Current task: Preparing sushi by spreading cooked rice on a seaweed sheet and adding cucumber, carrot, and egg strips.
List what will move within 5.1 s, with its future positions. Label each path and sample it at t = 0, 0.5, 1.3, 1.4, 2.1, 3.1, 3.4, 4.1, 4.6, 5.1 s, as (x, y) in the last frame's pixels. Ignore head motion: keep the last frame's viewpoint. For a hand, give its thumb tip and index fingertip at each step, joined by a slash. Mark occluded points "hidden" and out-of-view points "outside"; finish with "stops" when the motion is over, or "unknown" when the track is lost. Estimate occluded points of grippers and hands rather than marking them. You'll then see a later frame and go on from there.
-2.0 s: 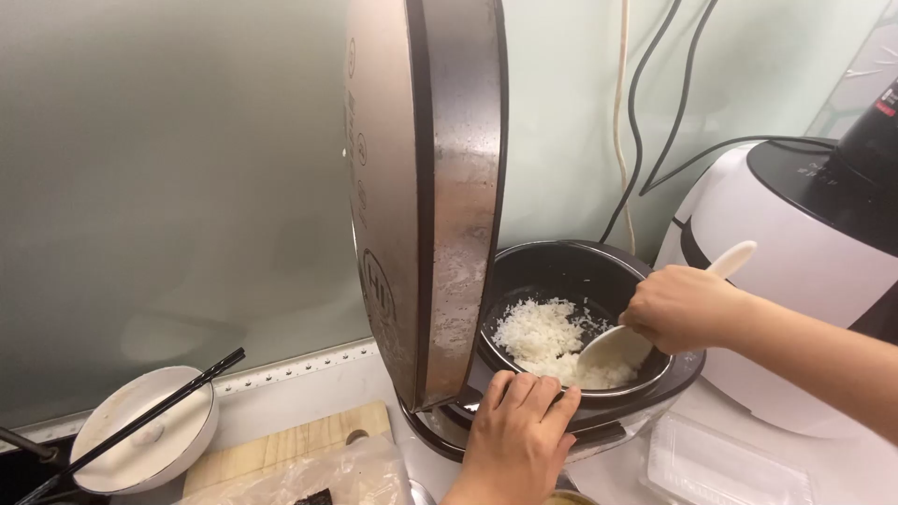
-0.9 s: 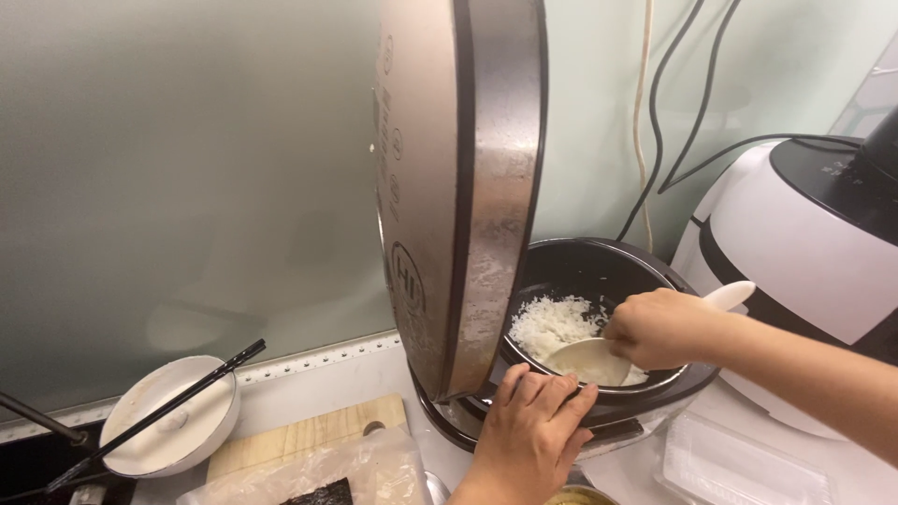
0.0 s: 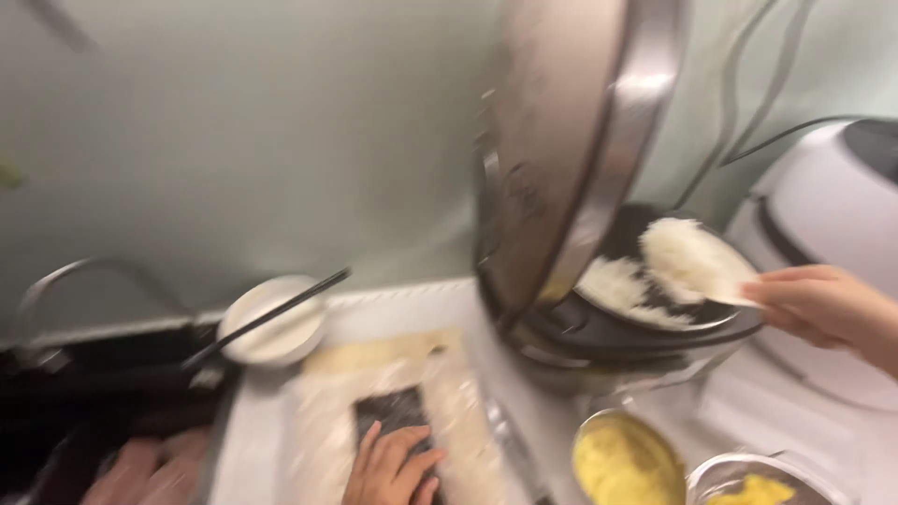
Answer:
white rice paddle: (744, 285) (465, 456) (452, 458) (446, 438) (443, 425) (454, 456) (439, 428) (441, 422) (453, 403) (453, 379)
left hand: (431, 482)/(437, 457) outside outside outside outside/(352, 476) outside outside outside outside outside
right hand: (750, 293)/(745, 301) (463, 468)/(452, 441) (438, 457)/(449, 451) (434, 439)/(446, 436) (431, 426)/(443, 420) (445, 457)/(452, 456) (424, 425)/(438, 428) (428, 423)/(439, 422) (435, 405)/(452, 399) (440, 380)/(453, 388)

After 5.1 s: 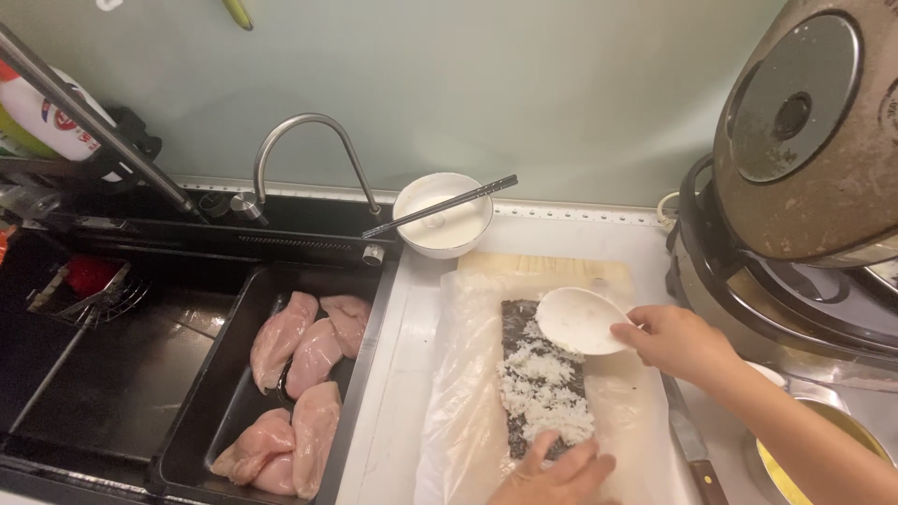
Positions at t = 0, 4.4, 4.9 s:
white rice paddle: (634, 334) outside outside
right hand: (621, 331)/(629, 344) outside outside

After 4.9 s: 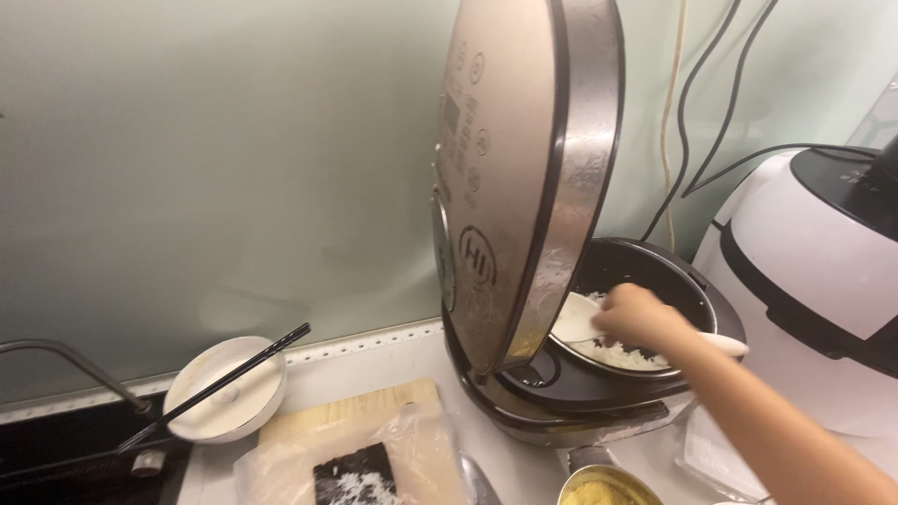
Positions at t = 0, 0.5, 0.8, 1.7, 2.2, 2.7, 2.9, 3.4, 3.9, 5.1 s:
white rice paddle: (626, 327) (642, 420) (399, 500) (398, 476) (423, 450) (431, 466) (445, 484) (458, 479) (420, 495) outside
right hand: (603, 326)/(606, 332) (630, 447)/(613, 455) outside/(383, 491) (386, 478)/(392, 464) (410, 453)/(421, 449) (417, 469)/(423, 445) (427, 483)/(433, 467) (442, 484)/(445, 470) (406, 501)/(410, 480) outside/(404, 503)

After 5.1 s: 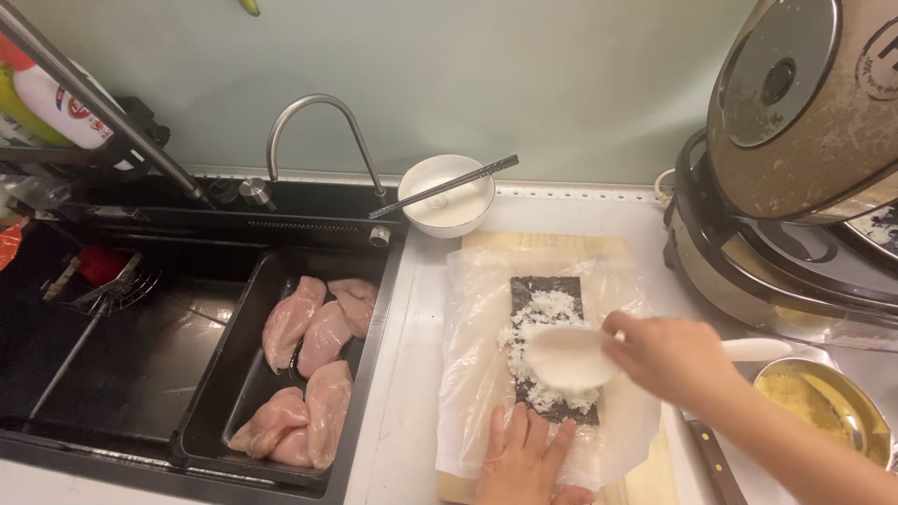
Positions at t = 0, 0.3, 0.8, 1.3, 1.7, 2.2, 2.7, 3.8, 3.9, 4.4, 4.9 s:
white rice paddle: (631, 353) (619, 377) (605, 314) (635, 281) (648, 304) (643, 306) (643, 308) (620, 289) (614, 281) (600, 278) (600, 343)
left hand: (594, 485)/(566, 418) (593, 483)/(569, 419) (563, 453)/(567, 420) (549, 446)/(565, 420) (552, 447)/(568, 422) (526, 380)/(522, 378) (519, 328)/(509, 331) (525, 371)/(516, 372) (533, 403)/(515, 402) (529, 415)/(514, 414) (531, 414)/(516, 412)
right hand: (608, 344)/(614, 337) (607, 372)/(610, 360) (590, 308)/(596, 295) (617, 278)/(624, 269) (632, 296)/(638, 291) (626, 292)/(634, 285) (628, 298)/(635, 292) (600, 275)/(610, 269) (597, 273)/(604, 268) (584, 270)/(590, 265) (586, 332)/(591, 321)

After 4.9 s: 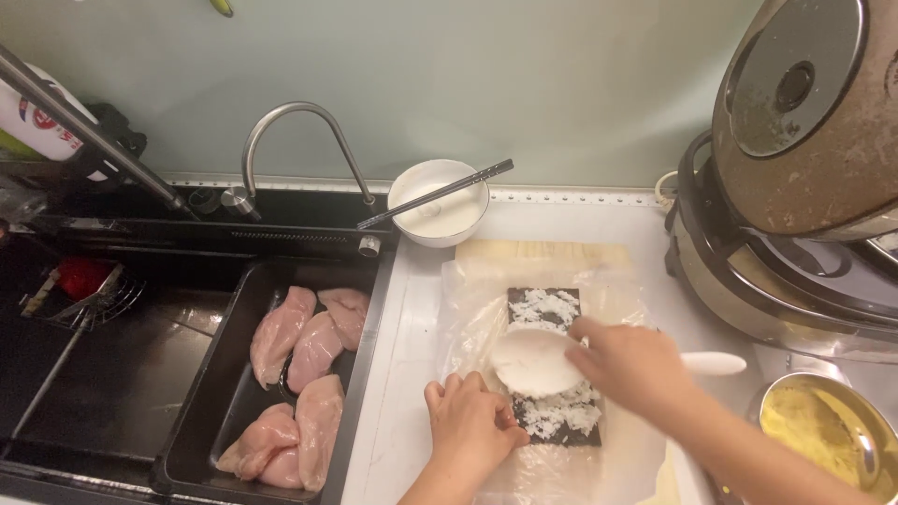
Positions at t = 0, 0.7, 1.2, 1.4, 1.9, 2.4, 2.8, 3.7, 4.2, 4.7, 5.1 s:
white rice paddle: (596, 362) (618, 397) (646, 414) (645, 413) (642, 385) (637, 338) (652, 293) (624, 301) (628, 319) (596, 333) (607, 311)
right hand: (581, 351)/(587, 338) (599, 390)/(606, 379) (625, 408)/(640, 405) (629, 403)/(640, 400) (624, 373)/(631, 364) (618, 325)/(626, 317) (633, 287)/(642, 272) (609, 294)/(616, 284) (611, 310)/(615, 305) (573, 323)/(581, 312) (586, 306)/(591, 299)

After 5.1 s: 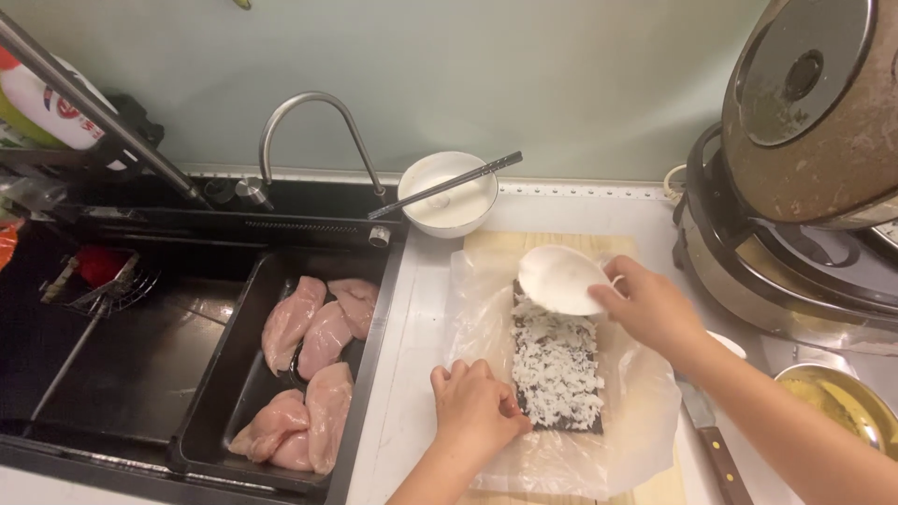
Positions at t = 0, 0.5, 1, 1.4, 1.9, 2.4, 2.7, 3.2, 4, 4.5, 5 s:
white rice paddle: (617, 299) (612, 340) (626, 297) (662, 363) outside outside outside outside outside stops
bronze rice cooker lid: (839, 95) (839, 95) (839, 95) (839, 95) (839, 95) outside outside outside outside stops
left hand: (527, 424)/(513, 426) (526, 423)/(512, 423) (531, 422)/(515, 424) (533, 425)/(520, 426) (570, 361)/(568, 329) outside outside outside (713, 321)/(713, 291) outside outside
right hand: (596, 293)/(601, 288) (595, 325)/(600, 318) (607, 292)/(609, 288) (646, 348)/(652, 335) outside outside unknown

